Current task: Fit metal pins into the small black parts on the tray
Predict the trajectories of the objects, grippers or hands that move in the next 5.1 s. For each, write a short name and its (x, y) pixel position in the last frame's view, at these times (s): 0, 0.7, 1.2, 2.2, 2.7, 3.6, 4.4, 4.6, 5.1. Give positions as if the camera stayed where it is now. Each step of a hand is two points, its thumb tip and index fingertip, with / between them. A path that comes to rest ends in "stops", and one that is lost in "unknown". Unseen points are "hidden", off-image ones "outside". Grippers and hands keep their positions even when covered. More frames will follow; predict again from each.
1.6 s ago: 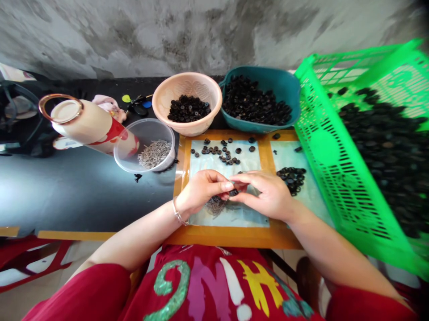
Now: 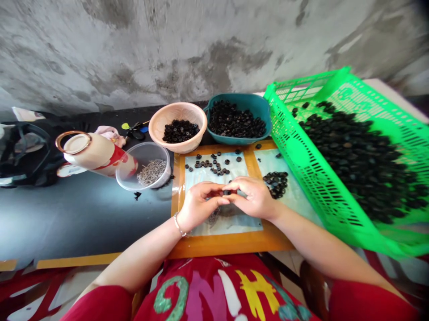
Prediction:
left hand: (232, 200)/(228, 191) (206, 177)/(208, 172) (209, 176)/(211, 166) (212, 176)/(215, 171) (213, 174)/(215, 170) (222, 183)/(223, 177) (225, 189)/(222, 184) stops
right hand: (225, 195)/(224, 192) (249, 172)/(241, 174) (228, 205)/(230, 211) (226, 184)/(222, 181) (224, 184)/(219, 180) (226, 179)/(223, 177) (229, 186)/(224, 176) (230, 188)/(220, 178) (238, 183)/(235, 174)

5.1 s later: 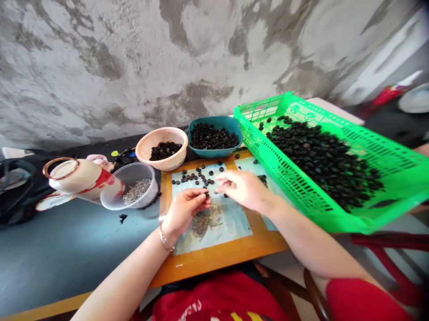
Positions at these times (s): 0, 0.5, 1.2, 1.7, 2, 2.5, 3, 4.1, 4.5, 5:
round black plastic cap: hidden hidden hidden (218, 181) (211, 190) (210, 188) (210, 195) (208, 200) (206, 201) (209, 208)
left hand: (208, 195)/(207, 192) (206, 194)/(205, 191) (201, 191)/(199, 187) (203, 193)/(203, 190) (204, 194)/(205, 191) (200, 192)/(199, 188) (204, 199)/(202, 193) (205, 201)/(205, 196) (203, 198)/(203, 196) (207, 202)/(207, 206)
right hand: (219, 187)/(215, 180) (252, 180)/(250, 182) (245, 175)/(247, 177) (216, 182)/(215, 181) (208, 195)/(206, 189) (209, 194)/(210, 185) (210, 201)/(209, 194) (210, 204)/(207, 200) (209, 207)/(206, 199) (209, 211)/(203, 199)

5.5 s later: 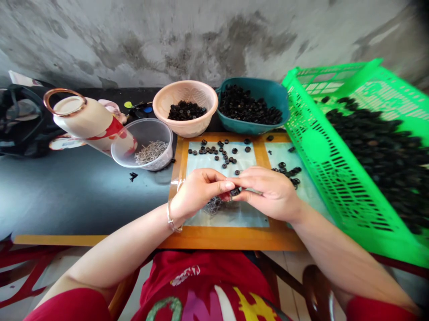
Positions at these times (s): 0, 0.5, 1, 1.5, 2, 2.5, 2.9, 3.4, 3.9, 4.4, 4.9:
round black plastic cap: (235, 192) (238, 185) (237, 185) (237, 185) (238, 181) hidden hidden hidden hidden hidden hidden
left hand: (237, 185)/(231, 188) (244, 197)/(239, 175) (243, 195)/(241, 174) (244, 194)/(244, 178) (239, 183)/(234, 184) (225, 164)/(224, 165) (225, 162)/(222, 161) (209, 179)/(211, 176) (210, 181)/(214, 182) (219, 186)/(220, 184) (229, 194)/(229, 191)
right hand: (233, 196)/(226, 184) (236, 192)/(233, 185) (235, 191)/(234, 185) (236, 188)/(233, 184) (235, 187)/(228, 174) (291, 143)/(282, 135) (347, 115)/(315, 112) (244, 175)/(242, 174) (224, 192)/(225, 186) (222, 178)/(225, 182) (238, 189)/(237, 190)

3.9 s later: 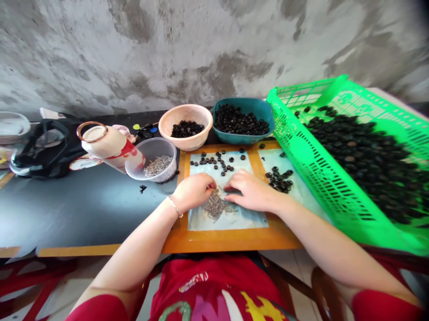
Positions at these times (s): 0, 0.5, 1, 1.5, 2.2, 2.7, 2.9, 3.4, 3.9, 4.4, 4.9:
small black plastic disc: hidden (229, 198) (228, 195) (225, 189) (227, 182) (225, 178) (223, 176) (224, 177) (224, 178) (228, 181) hidden
round black plastic cap: hidden hidden hidden hidden hidden hidden hidden (245, 172) (236, 177) (234, 181) (232, 183)
left hand: (211, 188)/(214, 189) (219, 192)/(219, 190) (228, 198)/(228, 196) (223, 191)/(225, 191) (230, 187)/(226, 181) (227, 180)/(224, 176) (224, 178)/(221, 174) (227, 180)/(223, 174) (227, 181)/(224, 176) (229, 186)/(227, 179) (230, 186)/(228, 181)
right hand: (224, 197)/(224, 192) (222, 185)/(225, 188) (236, 194)/(235, 194) (231, 191)/(231, 191) (231, 182)/(232, 185) (242, 170)/(239, 169) (264, 168)/(267, 169) (244, 175)/(237, 172) (233, 182)/(232, 173) (231, 187)/(233, 178) (230, 189)/(230, 180)

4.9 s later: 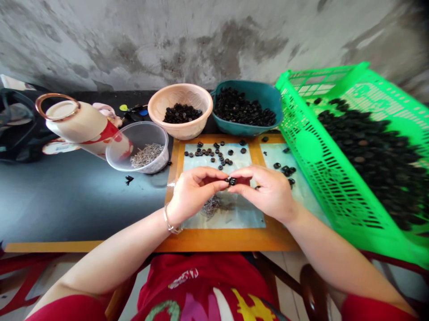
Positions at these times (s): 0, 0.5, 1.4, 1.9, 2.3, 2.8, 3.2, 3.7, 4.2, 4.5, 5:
round black plastic cap: (232, 181) (229, 182) (231, 187) (233, 192) (232, 191) (232, 188) (234, 188) (266, 158) hidden hidden hidden
left hand: (229, 184)/(227, 178) (229, 181)/(225, 179) (231, 186)/(228, 184) (231, 189)/(230, 187) (232, 187)/(230, 192) (240, 203)/(236, 177) (241, 202)/(239, 184) (219, 167)/(218, 159) (215, 176)/(220, 165) (220, 174)/(225, 165) (220, 173)/(221, 170)
right hand: (228, 187)/(229, 177) (228, 191)/(226, 175) (229, 192)/(231, 183) (227, 198)/(229, 181) (227, 198)/(220, 181) (229, 194)/(224, 184) (229, 193)/(225, 187) (273, 160)/(269, 146) (229, 205)/(229, 209) (233, 204)/(233, 210) (231, 199)/(227, 204)

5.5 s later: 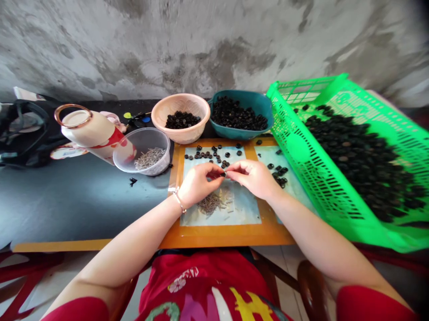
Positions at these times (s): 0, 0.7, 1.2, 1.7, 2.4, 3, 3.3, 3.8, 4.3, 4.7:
round black plastic cap: hidden hidden hidden hidden (232, 172) (229, 177) (229, 177) (229, 179) (226, 179) (226, 183)
right hand: (226, 173)/(226, 174) (225, 174)/(223, 174) (225, 174)/(224, 178) (268, 166)/(271, 162) (232, 177)/(227, 169) (231, 180)/(227, 175) (232, 180)/(227, 176) (232, 181)/(225, 177) (227, 183)/(225, 176) (225, 186)/(225, 180)

